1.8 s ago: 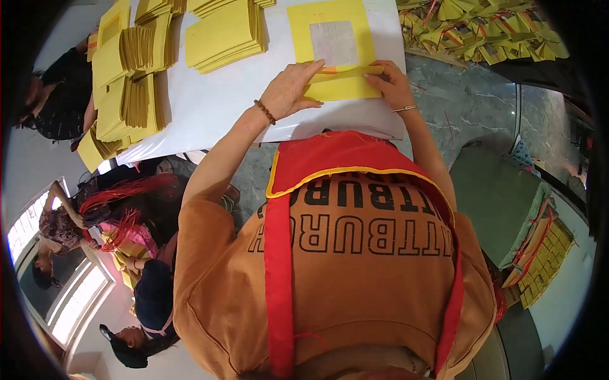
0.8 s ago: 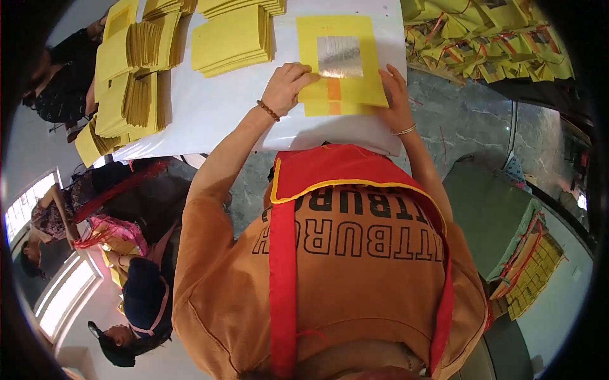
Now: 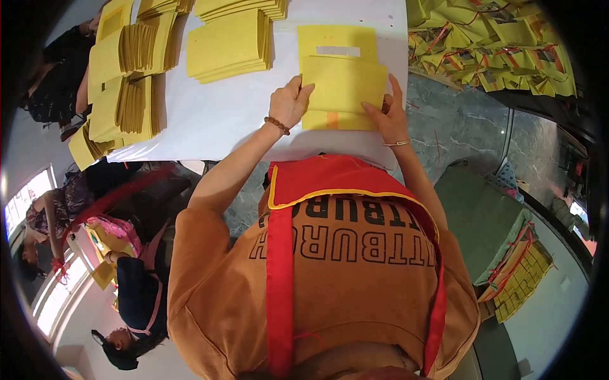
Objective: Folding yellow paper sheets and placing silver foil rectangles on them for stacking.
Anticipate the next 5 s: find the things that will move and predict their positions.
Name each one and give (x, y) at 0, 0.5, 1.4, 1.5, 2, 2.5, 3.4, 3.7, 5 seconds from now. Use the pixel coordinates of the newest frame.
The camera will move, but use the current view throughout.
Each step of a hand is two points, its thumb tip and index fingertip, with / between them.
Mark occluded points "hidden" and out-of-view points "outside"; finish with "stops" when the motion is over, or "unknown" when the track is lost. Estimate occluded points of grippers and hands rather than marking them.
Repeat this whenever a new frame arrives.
yellow paper sheets with silver foil: (343, 85) (341, 82) (343, 82) (342, 83) (340, 83) (339, 83) (225, 36) (230, 38) (221, 41)
left hand: (312, 87)/(301, 93) (311, 80)/(302, 84) (354, 91)/(350, 65) (353, 94)/(349, 67) (343, 87)/(343, 64) (339, 110)/(343, 79) (207, 53)/(221, 27) (215, 55)/(232, 34) (276, 92)/(282, 66)
right hand: (366, 106)/(375, 84) (366, 97)/(373, 78) (365, 90)/(371, 76) (364, 94)/(371, 77) (343, 99)/(351, 74) (349, 92)/(363, 67) (387, 94)/(388, 78) (370, 101)/(369, 88) (363, 107)/(362, 97)

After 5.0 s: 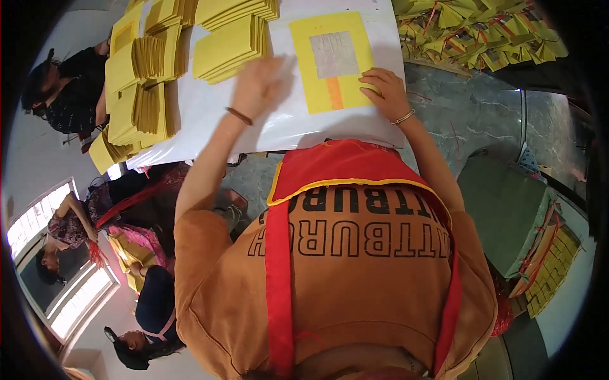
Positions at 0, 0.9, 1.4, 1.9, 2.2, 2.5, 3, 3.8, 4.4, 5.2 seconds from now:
yellow paper sheets with silver foil: (333, 60) (336, 63) (336, 60) (339, 82) (343, 76) (339, 68) (337, 69) (337, 68) (336, 68) (332, 63)
left hand: (278, 84)/(279, 57) (320, 96)/(318, 95) (314, 88)/(315, 81) (307, 106)/(320, 96) (312, 88)/(308, 87) (311, 73)/(305, 82) (311, 72)/(304, 75) (353, 83)/(347, 57) (340, 84)/(337, 58) (344, 79)/(353, 56)
right hand: (364, 91)/(362, 81) (376, 77)/(367, 82) (366, 85)/(367, 75) (380, 101)/(365, 89) (370, 94)/(369, 85) (366, 75)/(373, 62) (363, 72)/(370, 60) (361, 72)/(368, 62) (343, 84)/(348, 58) (365, 64)/(365, 44)

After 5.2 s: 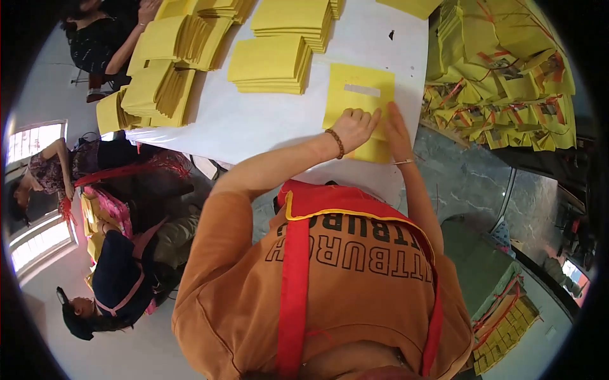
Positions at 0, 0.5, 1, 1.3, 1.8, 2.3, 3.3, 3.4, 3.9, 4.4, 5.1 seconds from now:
yellow paper sheets with silver foil: (358, 114) (264, 55) (272, 68) (275, 62) (266, 57) stops
yellow paper sheets with silver foil: hidden (361, 111) (361, 111) (361, 111) (361, 111) (360, 111) (361, 110) (360, 110) (357, 137) (359, 119) (359, 120)
left hand: (362, 131)/(377, 114) (251, 66)/(268, 48) (270, 89)/(283, 67) (269, 90)/(284, 62) (297, 96)/(311, 64) (343, 151)/(350, 140) (336, 130)/(342, 113) (332, 130)/(342, 111) (322, 145)/(333, 138) (331, 119)/(327, 120) (334, 119)/(324, 95)
right hand: (385, 122)/(390, 104) (400, 133)/(405, 120) (384, 140)/(389, 127) (384, 135)/(389, 121) (379, 135)/(380, 125) (383, 129)/(380, 129) (379, 136)/(383, 124) (379, 137)/(384, 125) (377, 163)/(378, 148) (379, 131)/(391, 120) (377, 133)/(386, 123)

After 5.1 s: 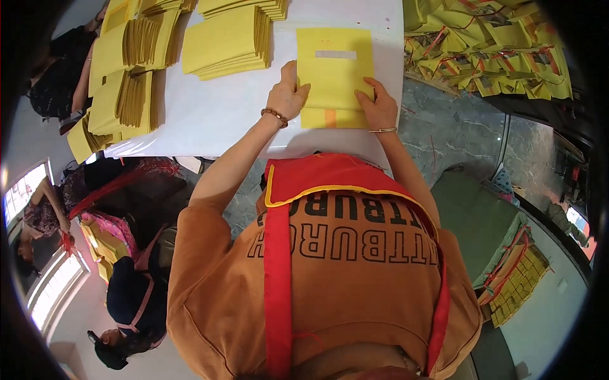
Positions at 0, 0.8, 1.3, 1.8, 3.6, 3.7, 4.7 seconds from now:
yellow paper sheets with silver foil: (336, 84) (337, 86) (338, 84) (339, 77) (219, 35) stops
left hand: (308, 87)/(292, 63) (346, 105)/(349, 78) (340, 113)/(344, 83) (344, 91)/(349, 74) (245, 65)/(249, 30) (258, 73)/(262, 41) (314, 106)/(311, 103)
right hand: (358, 93)/(366, 81) (343, 99)/(352, 76) (344, 96)/(354, 74) (383, 81)/(387, 62) (362, 102)/(359, 92) (361, 101)/(359, 92) (376, 91)/(363, 91)

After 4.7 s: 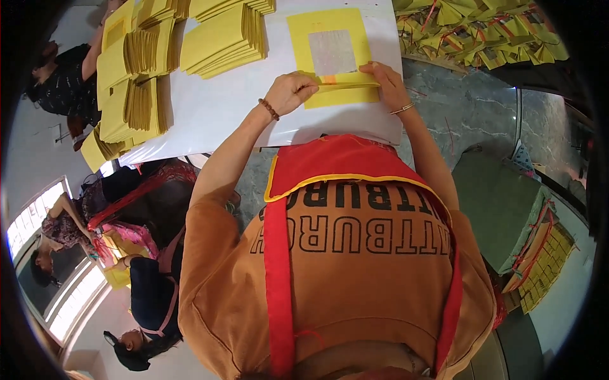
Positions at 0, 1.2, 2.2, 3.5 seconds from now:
yellow paper sheets with silver foil: (333, 56) (337, 69) (337, 66) (338, 71)
left hand: (315, 89)/(313, 87) (300, 91)/(318, 80) (309, 68)/(297, 60) (344, 86)/(338, 50)
right hand: (375, 67)/(364, 69) (372, 88)/(365, 73) (360, 71)/(374, 51) (342, 73)/(346, 50)

